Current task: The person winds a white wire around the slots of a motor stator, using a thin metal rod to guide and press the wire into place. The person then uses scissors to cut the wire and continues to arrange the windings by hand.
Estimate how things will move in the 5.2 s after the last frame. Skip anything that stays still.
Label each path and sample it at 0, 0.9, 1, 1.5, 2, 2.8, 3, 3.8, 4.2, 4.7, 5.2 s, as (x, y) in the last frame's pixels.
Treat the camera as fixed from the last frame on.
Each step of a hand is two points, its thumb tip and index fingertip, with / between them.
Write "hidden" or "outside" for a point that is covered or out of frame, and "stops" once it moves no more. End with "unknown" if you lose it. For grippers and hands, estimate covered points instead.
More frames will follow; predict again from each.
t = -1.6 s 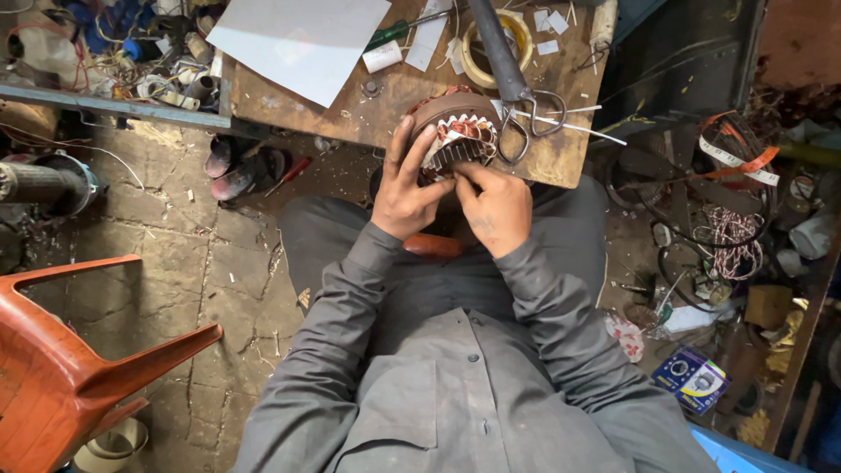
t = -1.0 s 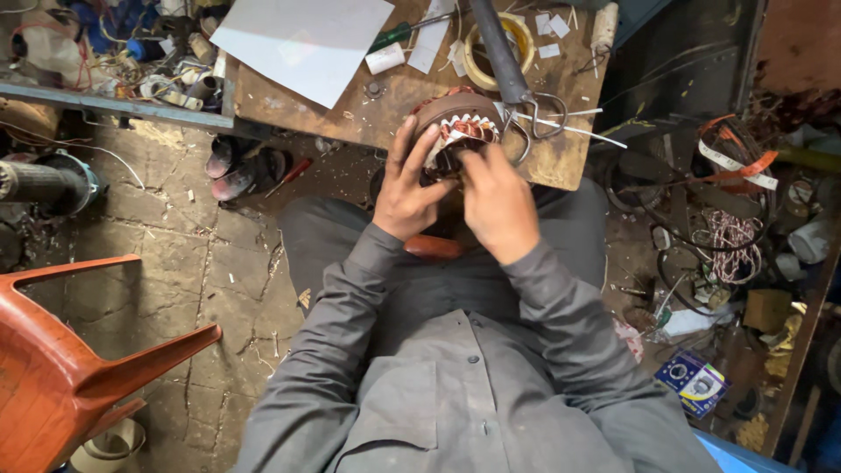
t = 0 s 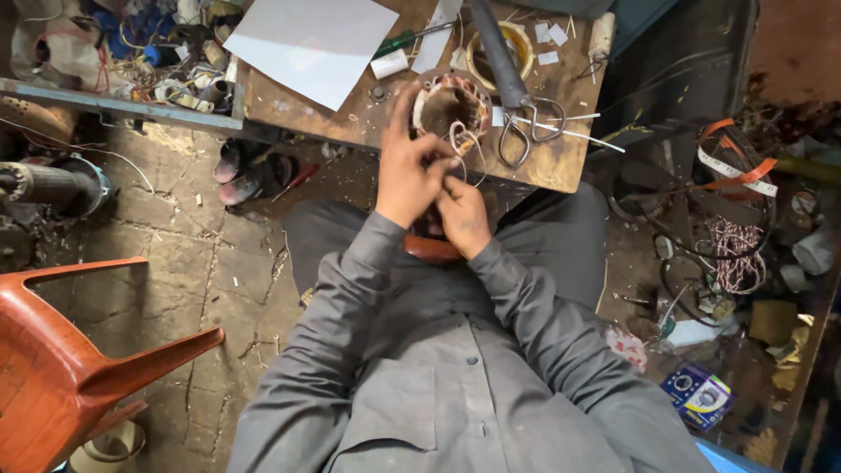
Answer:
motor stator with copper windings: (451, 110) (434, 102) (435, 101) (431, 100) (429, 100) (430, 97) (437, 98) (443, 93) (450, 98) (451, 121) (453, 132)
white binding cord: (465, 147) (449, 152) (428, 199) (440, 169) (443, 189) (464, 195) (471, 202) (540, 142) (535, 163) (542, 200) (475, 191)
thin copper wire needle: hidden (452, 211) (439, 277) (443, 205) hidden hidden hidden hidden hidden hidden hidden
left hand: (451, 163)/(444, 154) (445, 140)/(434, 129) (443, 138)/(432, 126) (439, 133)/(429, 126) (450, 131)/(439, 122) (439, 140)/(446, 122) (446, 144)/(450, 124) (448, 135)/(439, 120) (450, 151)/(445, 144) (449, 175)/(454, 172) (446, 183)/(460, 178)
right hand: (433, 186)/(428, 194) (464, 259)/(476, 258) (464, 305)/(477, 306) (448, 194)/(466, 173) (444, 216)/(454, 213) (475, 244)/(482, 245) (482, 266)/(497, 262) (626, 156)/(643, 159) (656, 170)/(668, 160) (678, 204)/(680, 183) (492, 195)/(490, 171)

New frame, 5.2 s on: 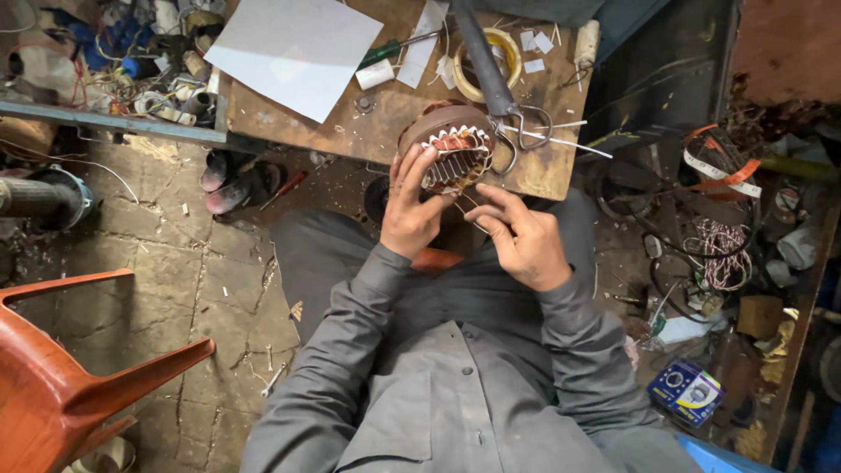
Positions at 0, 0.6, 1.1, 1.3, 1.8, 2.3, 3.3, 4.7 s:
white binding cord: (468, 208) (463, 199) (477, 175) (477, 174) (477, 174) (463, 183) (460, 156) (455, 198)
right hand: (485, 211)/(483, 187) (479, 202)/(466, 183) (470, 203)/(457, 181) (475, 200)/(461, 177) (477, 199)/(465, 174) (471, 210)/(457, 185) (459, 187)/(458, 178) (473, 200)/(474, 190)

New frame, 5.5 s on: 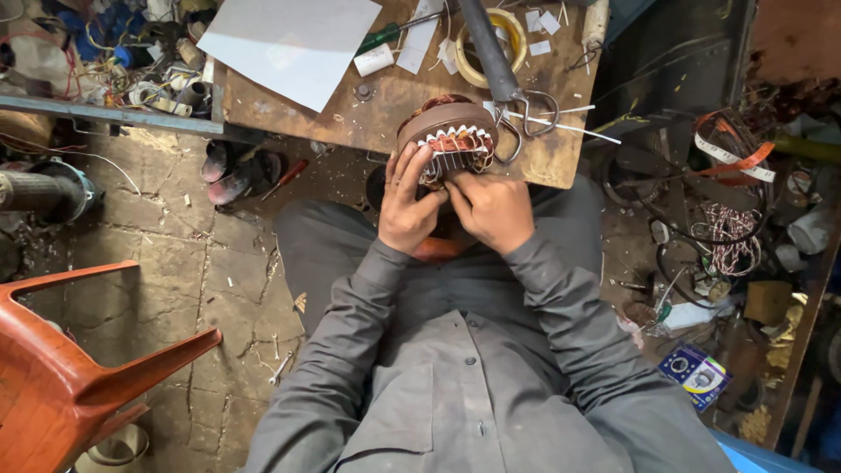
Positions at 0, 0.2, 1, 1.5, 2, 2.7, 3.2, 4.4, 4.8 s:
motor stator with copper windings: (447, 141) (447, 141) (445, 132) (442, 109) (430, 105) (428, 101) (429, 100) (430, 107) (422, 107)
white binding cord: (470, 162) (469, 158) (452, 143) (457, 158) (454, 139) (439, 152) (441, 195) (445, 204) (464, 195)
left hand: (435, 191)/(442, 191) (435, 191)/(443, 190) (433, 191)/(442, 186) (433, 164)/(440, 155) (441, 145)/(435, 133) (440, 141)/(427, 131) (440, 139)/(433, 121) (430, 151)/(439, 135) (427, 150)/(417, 130)
right hand: (449, 185)/(452, 179) (446, 179)/(449, 176) (464, 191)/(456, 163) (477, 170)/(475, 153) (424, 182)/(426, 199) (437, 172)/(456, 155) (439, 232)/(443, 221) (447, 255)/(452, 249) (497, 251)/(503, 239)

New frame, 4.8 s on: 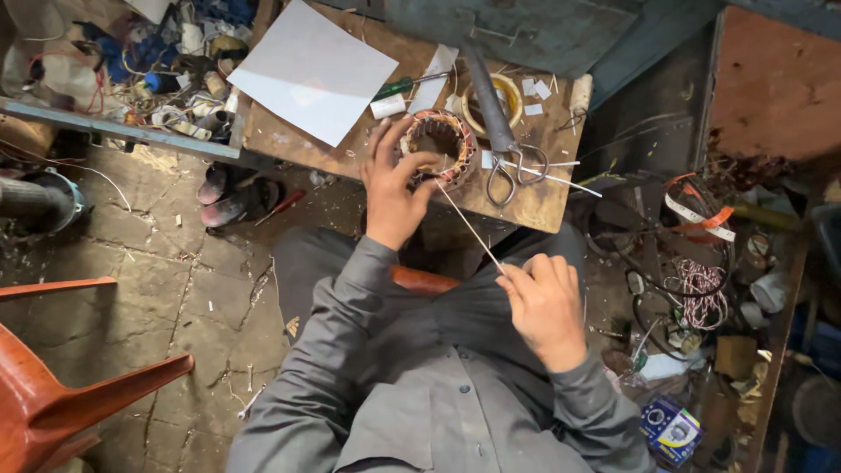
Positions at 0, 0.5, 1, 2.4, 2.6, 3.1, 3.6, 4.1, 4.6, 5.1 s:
motor stator with copper windings: (436, 148) (437, 146) (439, 147) (439, 147) (439, 147) (439, 147) (445, 147) (450, 170) (456, 182) (456, 181)
white binding cord: (470, 227) (459, 237) (452, 235) (459, 232) (454, 236) (470, 215) (472, 216) (453, 237) stops
thin copper wire needle: hidden hidden hidden (468, 274) (463, 270) (519, 305) (520, 249) hidden hidden hidden
left hand: (438, 186)/(431, 167) (434, 183)/(428, 127) (379, 185)/(379, 170) (356, 175)/(350, 169) (436, 197)/(443, 175) (434, 171)/(434, 169) (429, 185)/(426, 174) (423, 213)/(429, 213) (429, 227)/(434, 226) (433, 225)/(439, 225)
right hand: (498, 281)/(504, 270) (472, 302)/(475, 285) (457, 297)/(458, 280) (466, 307)/(466, 283) (461, 309)/(468, 286) (526, 292)/(510, 275) (538, 229)/(537, 214) (470, 210)/(469, 200) (467, 219)/(468, 213) (457, 228)/(465, 205)

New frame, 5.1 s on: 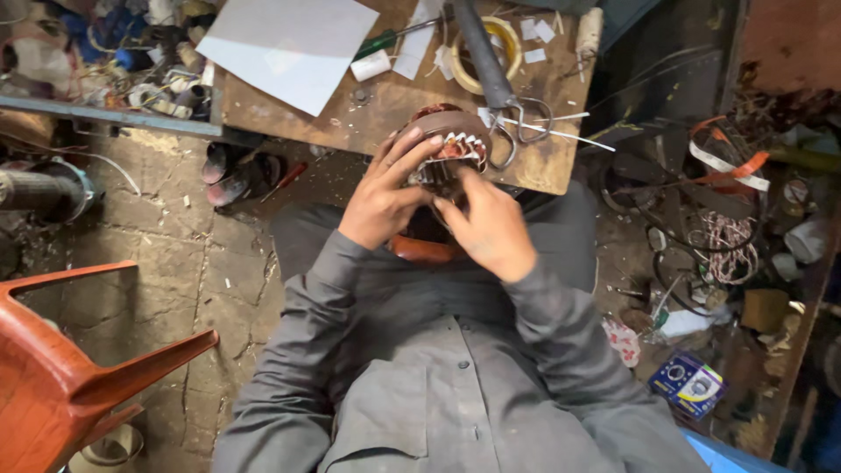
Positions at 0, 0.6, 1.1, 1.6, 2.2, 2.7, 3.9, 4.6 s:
motor stator with copper windings: (442, 148) (418, 112) (412, 114) (408, 115) (413, 116) (412, 117) (418, 118) (425, 132)
white binding cord: (438, 217) (435, 157) (421, 192) (423, 162) (479, 164) (429, 202) (425, 194) (451, 206)
left hand: (421, 198)/(426, 198) (419, 155)/(412, 135) (422, 150)/(411, 142) (419, 147)/(405, 142) (440, 147)/(418, 143) (435, 148)/(412, 137) (417, 154)/(407, 146) (415, 185)/(419, 185)
right hand: (445, 201)/(452, 175) (441, 180)/(452, 179) (419, 279)/(432, 275) (419, 175)/(430, 173) (494, 161)/(479, 188) (439, 222)/(432, 235) (455, 235)/(453, 230) (505, 182)/(490, 170)

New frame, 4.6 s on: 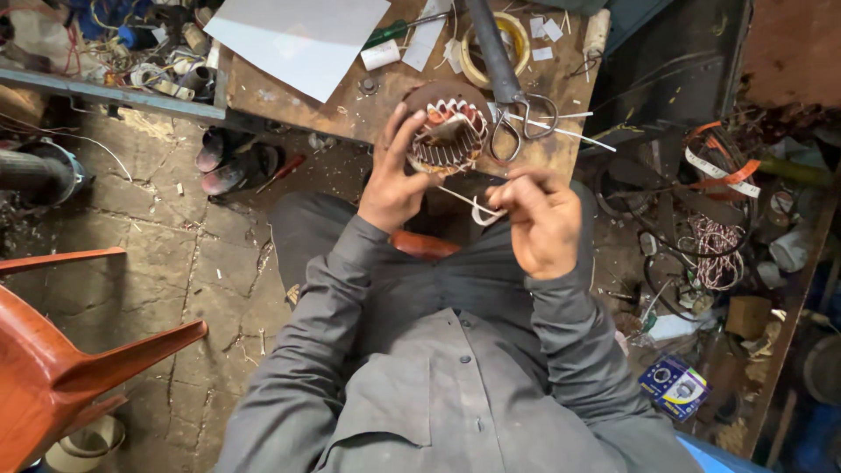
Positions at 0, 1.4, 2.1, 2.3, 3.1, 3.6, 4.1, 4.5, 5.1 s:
motor stator with copper windings: (445, 129) (454, 137) (445, 117) (429, 106) stops
white binding cord: (469, 202) (457, 151) (457, 169) (462, 144) (438, 148) (425, 178) (445, 156) (436, 166) (448, 175)
left hand: (432, 181)/(436, 180) (436, 186)/(433, 186) (437, 163)/(438, 160) (435, 146)/(426, 137) (436, 137)/(425, 128) (436, 135)/(423, 123) (441, 138)/(425, 125) (439, 135)/(424, 126) (439, 170)/(441, 149)
right hand: (524, 181)/(509, 169) (450, 181)/(455, 173) (477, 180)/(467, 157) (439, 178)/(428, 185) (419, 189)/(439, 176) (425, 215)/(429, 217) (514, 155)/(495, 168) (479, 180)/(463, 195) (461, 237)/(464, 240)

